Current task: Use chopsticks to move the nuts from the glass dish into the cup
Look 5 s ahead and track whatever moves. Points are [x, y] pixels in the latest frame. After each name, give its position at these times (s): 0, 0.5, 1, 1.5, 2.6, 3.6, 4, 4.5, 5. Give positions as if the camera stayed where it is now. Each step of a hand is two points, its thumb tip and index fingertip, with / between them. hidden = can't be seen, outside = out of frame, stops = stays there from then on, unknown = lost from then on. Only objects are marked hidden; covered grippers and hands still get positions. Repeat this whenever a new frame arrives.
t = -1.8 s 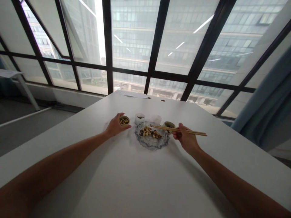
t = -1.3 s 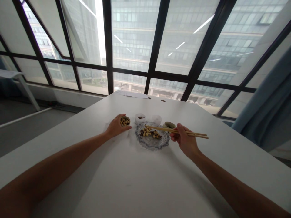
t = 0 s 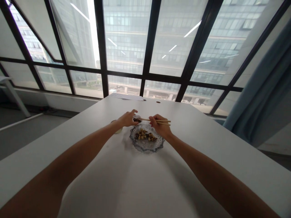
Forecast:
pair of wooden chopsticks: [155, 121] [161, 132] [164, 134] [164, 137] [181, 121] [174, 123] [164, 119] [167, 131] [176, 130]
left hand: [138, 123]/[138, 113] [135, 120]/[132, 115] [123, 121]/[119, 117] [123, 124]/[117, 118] [123, 127]/[118, 120] [137, 123]/[140, 113] [138, 123]/[139, 113] [134, 122]/[131, 116] [125, 126]/[119, 118]
right hand: [151, 115]/[153, 122] [154, 126]/[158, 135] [159, 128]/[159, 137] [157, 132]/[158, 140] [182, 112]/[180, 120] [172, 114]/[168, 122] [161, 112]/[159, 121] [159, 127]/[162, 135] [169, 124]/[169, 132]

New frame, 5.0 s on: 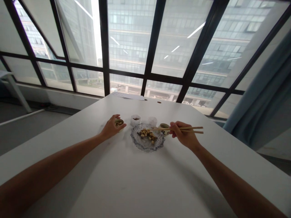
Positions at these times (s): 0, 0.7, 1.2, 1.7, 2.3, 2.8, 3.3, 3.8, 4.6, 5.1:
pair of wooden chopsticks: [176, 130] [173, 133] [169, 133] [171, 129] [146, 124] [169, 132] [169, 133] [164, 133] [172, 130] [162, 133]
small pale nut: hidden hidden hidden [145, 126] [122, 121] hidden hidden hidden hidden hidden
left hand: [125, 124]/[120, 116] [125, 127]/[119, 117] [126, 129]/[121, 118] [126, 130]/[122, 118] [127, 130]/[123, 118] [126, 129]/[122, 118] [126, 128]/[122, 118] [126, 128]/[122, 118] [132, 122]/[128, 115] [139, 122]/[137, 113]
right hand: [169, 123]/[169, 131] [167, 127]/[167, 134] [164, 129]/[164, 135] [172, 122]/[170, 128] [139, 119]/[139, 126] [162, 125]/[163, 134] [163, 128]/[163, 135] [159, 130]/[160, 136] [168, 123]/[166, 130] [156, 128]/[156, 137]

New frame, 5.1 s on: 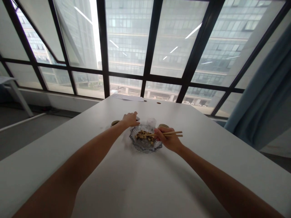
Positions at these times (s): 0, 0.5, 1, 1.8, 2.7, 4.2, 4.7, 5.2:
pair of wooden chopsticks: [161, 134] [161, 133] [159, 135] [161, 134] [160, 137] [201, 133] [190, 132] [165, 136]
left hand: [139, 124]/[137, 114] [137, 123]/[135, 114] [137, 124]/[135, 114] [137, 124]/[135, 114] [138, 124]/[135, 114] [167, 136]/[167, 122] [144, 120]/[143, 115] [129, 123]/[126, 116]
right hand: [154, 129]/[156, 138] [154, 128]/[155, 137] [152, 133]/[153, 138] [156, 129]/[156, 136] [152, 133]/[154, 138] [192, 125]/[188, 133] [180, 124]/[177, 132] [158, 130]/[160, 140]

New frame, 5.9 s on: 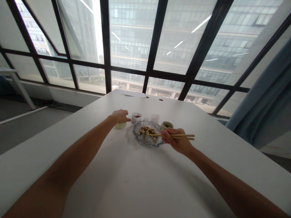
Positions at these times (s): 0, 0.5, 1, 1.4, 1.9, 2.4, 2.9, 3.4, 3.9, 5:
pair of wooden chopsticks: [171, 136] [194, 131] [174, 134] [165, 132] [166, 132] [196, 134] [170, 134] [163, 133] [167, 134] [213, 123]
left hand: [131, 121]/[128, 115] [128, 117]/[124, 113] [125, 122]/[120, 115] [125, 123]/[121, 117] [125, 123]/[121, 117] [125, 123]/[121, 116] [125, 123]/[121, 117] [125, 123]/[121, 117] [125, 123]/[121, 116] [167, 134]/[167, 121]
right hand: [161, 131]/[163, 140] [187, 124]/[187, 131] [164, 128]/[165, 137] [156, 128]/[158, 136] [158, 127]/[159, 135] [189, 127]/[188, 133] [164, 127]/[163, 135] [155, 127]/[157, 137] [160, 129]/[161, 138] [205, 115]/[199, 124]

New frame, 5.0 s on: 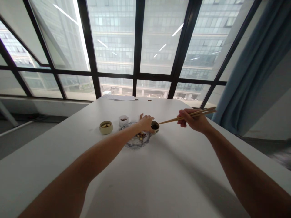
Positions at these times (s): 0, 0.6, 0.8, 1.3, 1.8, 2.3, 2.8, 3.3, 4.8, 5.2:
pair of wooden chopsticks: [187, 117] [177, 121] [177, 122] [168, 122] [155, 125] [155, 127] [158, 123] [160, 120] [159, 124] [159, 124]
left hand: [154, 132]/[154, 120] [156, 133]/[154, 123] [156, 132]/[154, 124] [133, 120]/[137, 116] [111, 118]/[112, 118] [111, 121]/[110, 119] [116, 129]/[112, 120] [112, 125]/[111, 117] [126, 120]/[124, 113] [112, 121]/[110, 118]
right hand: [179, 110]/[178, 119] [168, 120]/[171, 126] [168, 118]/[171, 126] [160, 114]/[162, 125] [150, 118]/[151, 127] [147, 123]/[150, 130] [157, 113]/[157, 121] [160, 111]/[159, 119] [152, 115]/[154, 126] [153, 116]/[153, 125]

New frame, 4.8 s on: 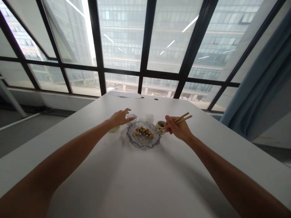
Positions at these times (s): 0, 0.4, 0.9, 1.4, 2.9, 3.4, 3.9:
pair of wooden chopsticks: [171, 125] [170, 125] [169, 124] [171, 122] [169, 127] [173, 119] [169, 118]
left hand: [133, 118]/[131, 111] [120, 118]/[117, 115] [120, 120]/[116, 116] [119, 120]/[116, 117] [135, 120]/[133, 109] [135, 120]/[136, 109] [137, 120]/[135, 110]
right hand: [165, 115]/[165, 126] [165, 116]/[163, 125] [165, 115]/[163, 124] [169, 112]/[166, 122] [160, 122]/[165, 132] [170, 110]/[165, 119] [168, 108]/[164, 119]

